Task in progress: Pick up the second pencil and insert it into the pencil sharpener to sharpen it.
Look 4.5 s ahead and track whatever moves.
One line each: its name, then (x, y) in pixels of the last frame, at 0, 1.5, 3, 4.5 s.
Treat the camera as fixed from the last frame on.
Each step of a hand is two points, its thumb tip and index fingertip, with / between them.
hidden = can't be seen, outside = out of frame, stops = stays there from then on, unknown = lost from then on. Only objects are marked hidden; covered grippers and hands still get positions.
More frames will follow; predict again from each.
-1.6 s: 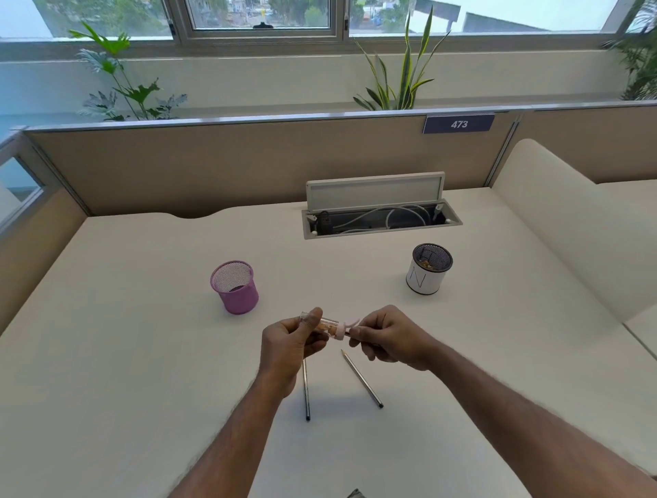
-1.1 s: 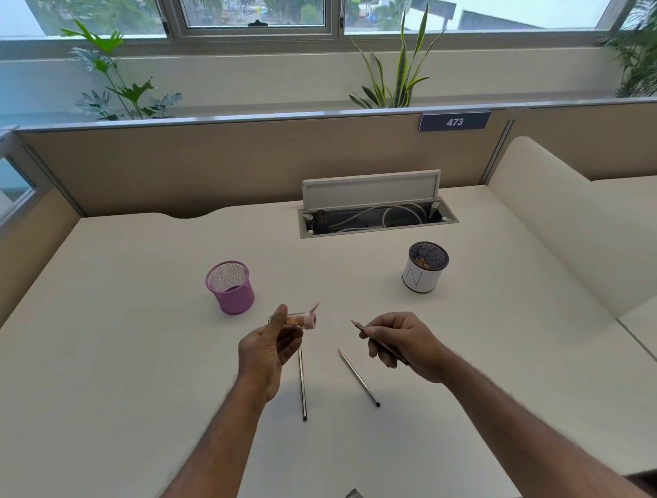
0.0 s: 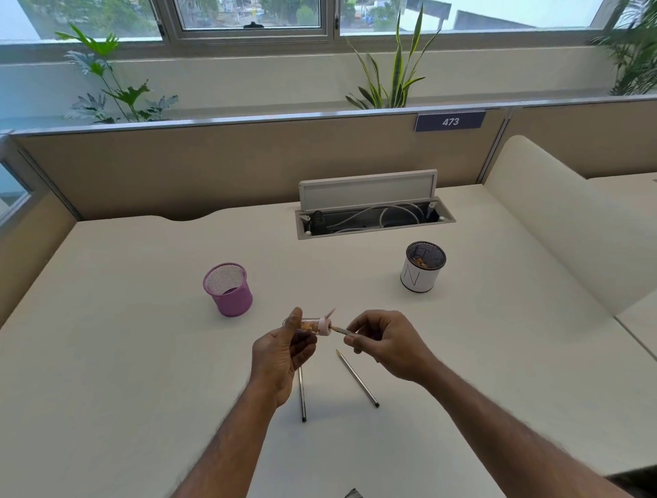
left hand: (300, 311)/(308, 328) (310, 312)/(319, 318) (304, 306)/(312, 323) (306, 306)/(315, 318)
right hand: (346, 338)/(348, 338) (346, 332)/(348, 345) (347, 325)/(348, 325) (342, 331)/(348, 326)

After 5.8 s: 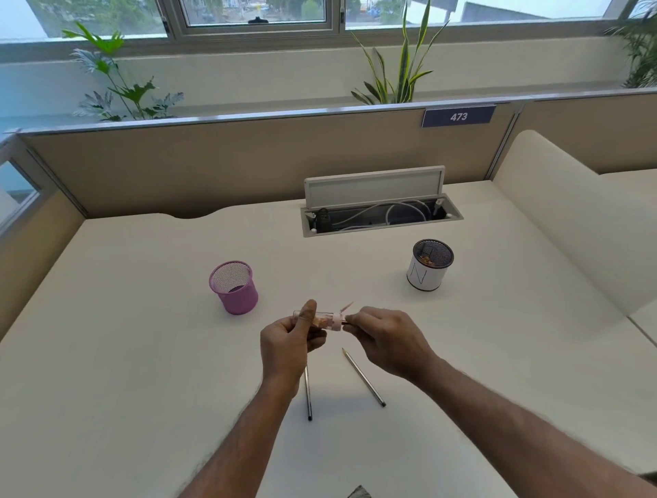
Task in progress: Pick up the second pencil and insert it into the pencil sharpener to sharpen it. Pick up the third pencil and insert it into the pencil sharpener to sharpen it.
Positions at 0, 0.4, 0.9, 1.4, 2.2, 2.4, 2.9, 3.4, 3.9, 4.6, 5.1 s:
clear pencil sharpener with pink cap: (322, 320) (326, 321) (329, 327) (322, 323) (329, 325) (330, 327) (322, 325) (307, 321) (308, 324) (307, 333) (298, 338)
shorter dark pencil: (348, 323) (351, 326) (356, 336) (356, 328) (358, 337) (357, 339) (371, 350) (386, 344) (389, 348) (387, 354) (384, 361)
left hand: (310, 303)/(320, 321) (316, 306)/(325, 318) (319, 313)/(328, 325) (314, 307)/(322, 323) (319, 309)/(327, 323) (319, 313)/(327, 322) (307, 314)/(317, 311) (292, 310)/(306, 315) (294, 311)/(309, 318) (294, 319)/(308, 329) (286, 325)/(300, 333)
right hand: (347, 324)/(352, 325) (348, 327)/(355, 337) (351, 327)/(356, 350) (349, 330)/(355, 332) (352, 331)/(354, 350) (352, 333)/(354, 351) (356, 338)/(358, 355) (375, 331)/(366, 342) (375, 340)/(368, 341) (384, 356)/(384, 355) (380, 361)/(381, 358)

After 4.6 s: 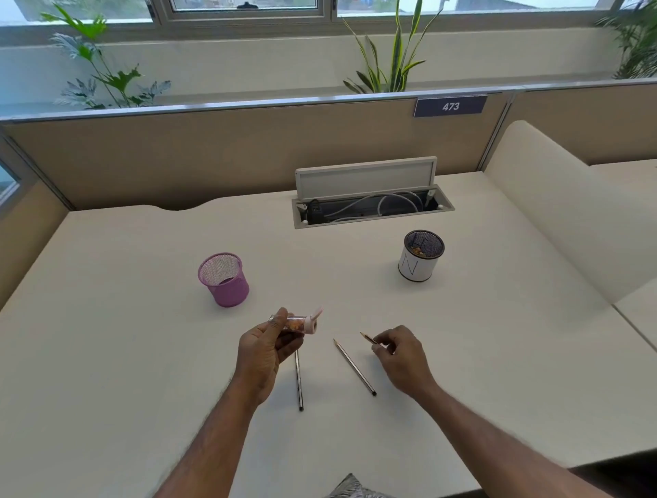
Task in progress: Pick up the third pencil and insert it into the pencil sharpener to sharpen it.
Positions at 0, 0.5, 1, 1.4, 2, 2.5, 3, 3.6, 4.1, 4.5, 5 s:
clear pencil sharpener with pink cap: (297, 324) (288, 329) (276, 332) (263, 331) (272, 322) (294, 320) (298, 310) (300, 308) (302, 304) (305, 299) (300, 297)
shorter dark pencil: (378, 344) (373, 350) (374, 350) (381, 358) stops
long dark pencil: (299, 377) (299, 377) (299, 377) (299, 377) (342, 330) (339, 331) (348, 324) (347, 339) (350, 325) (355, 331) (348, 313)
left hand: (284, 310)/(298, 320) (276, 316)/(290, 324) (263, 320)/(275, 328) (249, 320)/(264, 327) (258, 312)/(273, 315) (280, 307)/(296, 312) (285, 294)/(299, 302) (292, 293)/(301, 301) (295, 288)/(303, 305) (301, 289)/(310, 288) (295, 289)/(303, 297)
right hand: (375, 346)/(374, 345) (371, 351)/(372, 349) (371, 359)/(373, 349) (292, 367)/(310, 363) (340, 338)/(334, 331) (342, 335)/(335, 328) (352, 325)/(345, 319) (339, 338)/(340, 340) (339, 322)/(353, 329) (343, 324)/(347, 337) (340, 312)/(340, 309)

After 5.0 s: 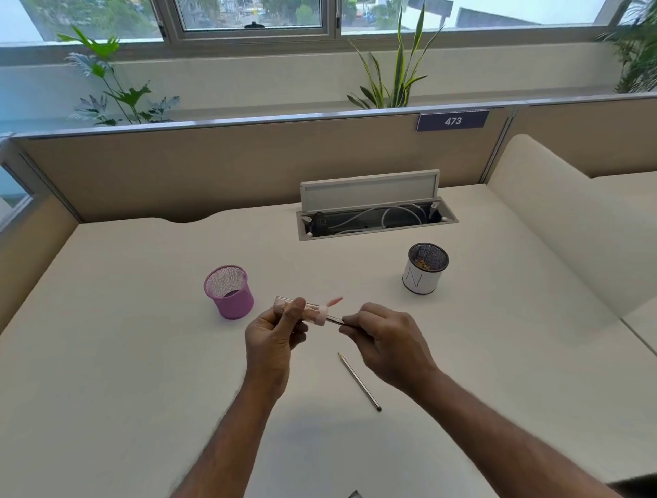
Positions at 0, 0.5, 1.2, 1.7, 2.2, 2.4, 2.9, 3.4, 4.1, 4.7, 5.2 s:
clear pencil sharpener with pink cap: (306, 311) (307, 315) (302, 313) (307, 315) (308, 315) (308, 316) (309, 315) (309, 312) (312, 313) (311, 312) (281, 299)
long dark pencil: (353, 328) (356, 341) (361, 348) (353, 329) (363, 348) (352, 337) (353, 332) (348, 331) (353, 332) (353, 328) (385, 339)
left hand: (300, 303)/(309, 312) (304, 301)/(308, 308) (299, 306)/(309, 303) (300, 309)/(307, 315) (306, 306)/(314, 307) (300, 310)/(309, 313) (302, 312)/(312, 308) (304, 309)/(312, 306) (307, 312)/(315, 310) (307, 310)/(314, 307) (279, 297)/(288, 292)
right hand: (345, 327)/(345, 324) (335, 353)/(345, 340) (336, 332)/(339, 347) (341, 328)/(343, 328) (340, 337)/(341, 346) (335, 343)/(344, 332) (337, 329)/(342, 337) (333, 341)/(339, 319) (339, 323)/(345, 336) (339, 326)/(346, 333) (363, 323)/(365, 334)

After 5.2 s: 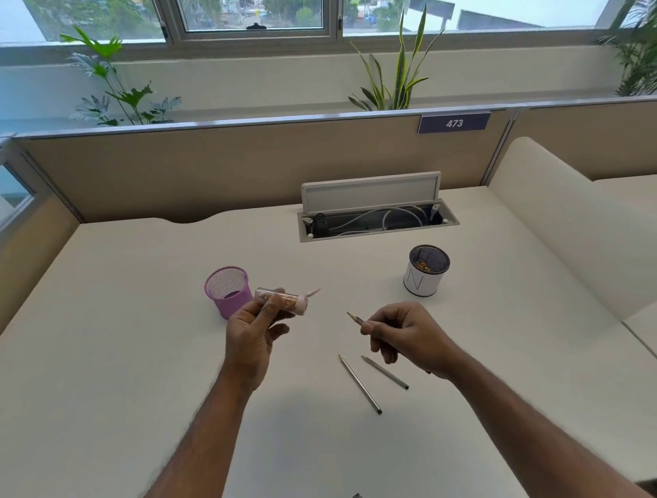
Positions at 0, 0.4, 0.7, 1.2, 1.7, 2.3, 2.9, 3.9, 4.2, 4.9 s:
clear pencil sharpener with pink cap: (282, 301) (289, 309) (291, 310) (306, 315) (305, 315) (304, 316) (312, 321) (320, 320) stops
long dark pencil: (386, 342) (384, 337) (381, 340) (363, 339) (362, 339) (362, 338) (361, 336) (359, 335) (361, 337) (360, 331)
left hand: (280, 299)/(288, 294) (286, 308)/(296, 302) (288, 310)/(298, 303) (305, 312)/(314, 306) (303, 312)/(312, 307) (299, 314)/(311, 311) (308, 315)/(315, 314) (318, 320)/(323, 313) stops
right hand: (364, 325)/(366, 336) (364, 331)/(369, 330) (359, 334)/(366, 334) (346, 339)/(351, 340) (345, 340)/(349, 340) (346, 337)/(350, 339) (346, 337)/(351, 334) (348, 333)/(354, 343) (347, 350)/(352, 330) (347, 332)/(356, 334)

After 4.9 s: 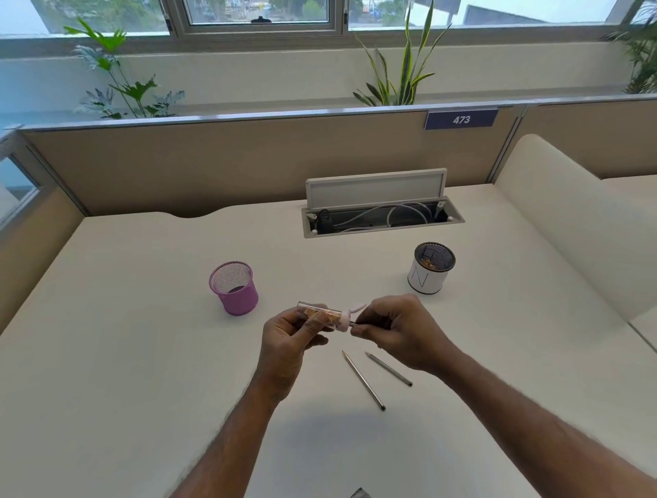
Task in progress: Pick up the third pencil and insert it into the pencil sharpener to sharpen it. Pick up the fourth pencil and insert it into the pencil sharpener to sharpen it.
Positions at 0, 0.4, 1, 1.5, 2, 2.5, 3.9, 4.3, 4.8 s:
clear pencil sharpener with pink cap: (324, 315) (327, 316) (326, 313) (329, 314) (331, 318) (285, 303) (291, 327) (289, 335) (289, 334)
long dark pencil: (366, 328) (369, 333) (367, 327) (369, 330) (393, 347) (408, 346) (345, 377) (339, 379) (346, 392)
left hand: (322, 314)/(330, 311) (324, 314)/(334, 308) (323, 311)/(330, 308) (325, 312)/(334, 309) (331, 316)/(335, 308) (283, 302)/(291, 295) (290, 327)/(298, 321) (289, 335)/(295, 329) (288, 332)/(294, 326)
right hand: (353, 328)/(362, 331) (358, 330)/(358, 338) (352, 333)/(362, 330) (357, 329)/(361, 334) (360, 328)/(359, 345) (386, 324)/(377, 335) (341, 375)/(341, 372) (341, 374)/(340, 379) (367, 360)/(372, 359)

